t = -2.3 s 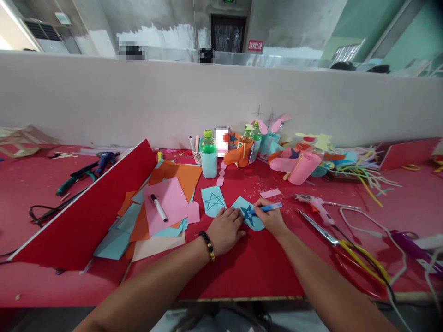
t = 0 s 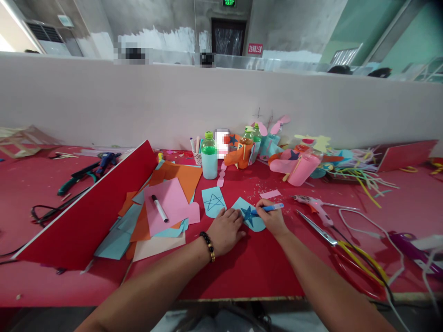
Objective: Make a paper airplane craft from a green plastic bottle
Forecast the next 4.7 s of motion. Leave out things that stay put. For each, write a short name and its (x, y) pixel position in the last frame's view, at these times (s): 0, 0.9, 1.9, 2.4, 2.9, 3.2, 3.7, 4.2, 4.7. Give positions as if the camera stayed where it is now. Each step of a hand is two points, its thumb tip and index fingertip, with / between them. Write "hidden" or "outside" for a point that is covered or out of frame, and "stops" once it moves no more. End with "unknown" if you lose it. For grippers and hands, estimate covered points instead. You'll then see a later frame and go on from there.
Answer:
right hand: (258, 208)/(259, 212) (258, 208)/(259, 213) (256, 211)/(258, 215) (257, 210)/(259, 215) (258, 208)/(258, 213) (258, 207)/(259, 212) (254, 207)/(254, 211) (258, 208)/(259, 213) (264, 198)/(261, 199)

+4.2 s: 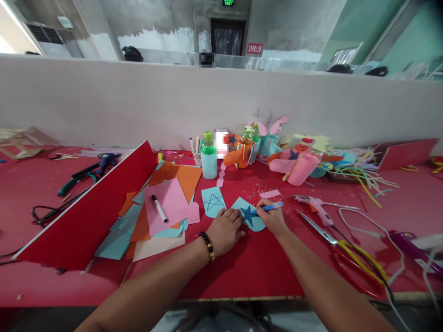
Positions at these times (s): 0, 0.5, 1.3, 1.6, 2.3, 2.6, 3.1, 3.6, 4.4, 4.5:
blue marker pen: (270, 207) (273, 202) (266, 207) (264, 206) (246, 220) (247, 221) stops
light blue paper wing with outlined star: (213, 201) (213, 201) (214, 202) (222, 220) (230, 233) stops
left hand: (246, 232)/(245, 218) (246, 233)/(245, 217) (233, 228)/(225, 221) (241, 258)/(235, 239) (223, 246)/(221, 222) stops
right hand: (258, 208)/(259, 212) (263, 198)/(261, 199) (258, 202)/(256, 198) (256, 201)/(255, 197) (235, 218)/(236, 219) (234, 220)/(236, 222) (232, 221)/(234, 222) (234, 225)/(234, 228) stops

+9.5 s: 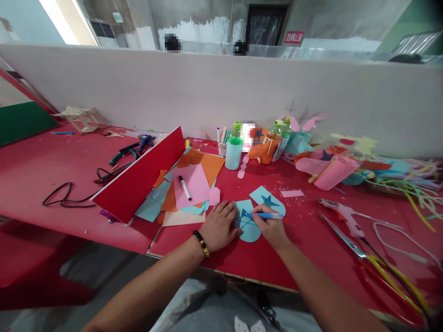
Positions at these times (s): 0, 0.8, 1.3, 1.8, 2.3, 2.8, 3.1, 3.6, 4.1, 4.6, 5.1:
blue marker pen: (266, 215) (267, 215) (267, 214) (267, 215) (266, 215) (265, 216) (269, 214) (269, 214) (266, 217) (264, 218) (264, 224)
right hand: (254, 213)/(254, 216) (254, 213)/(254, 216) (254, 212)/(255, 214) (254, 213)/(254, 216) (254, 214)/(253, 217) (253, 215)/(253, 217) (255, 213)/(256, 216) (256, 213)/(257, 216) (252, 215)/(253, 217) (252, 218)/(251, 220) (250, 225)/(250, 228)

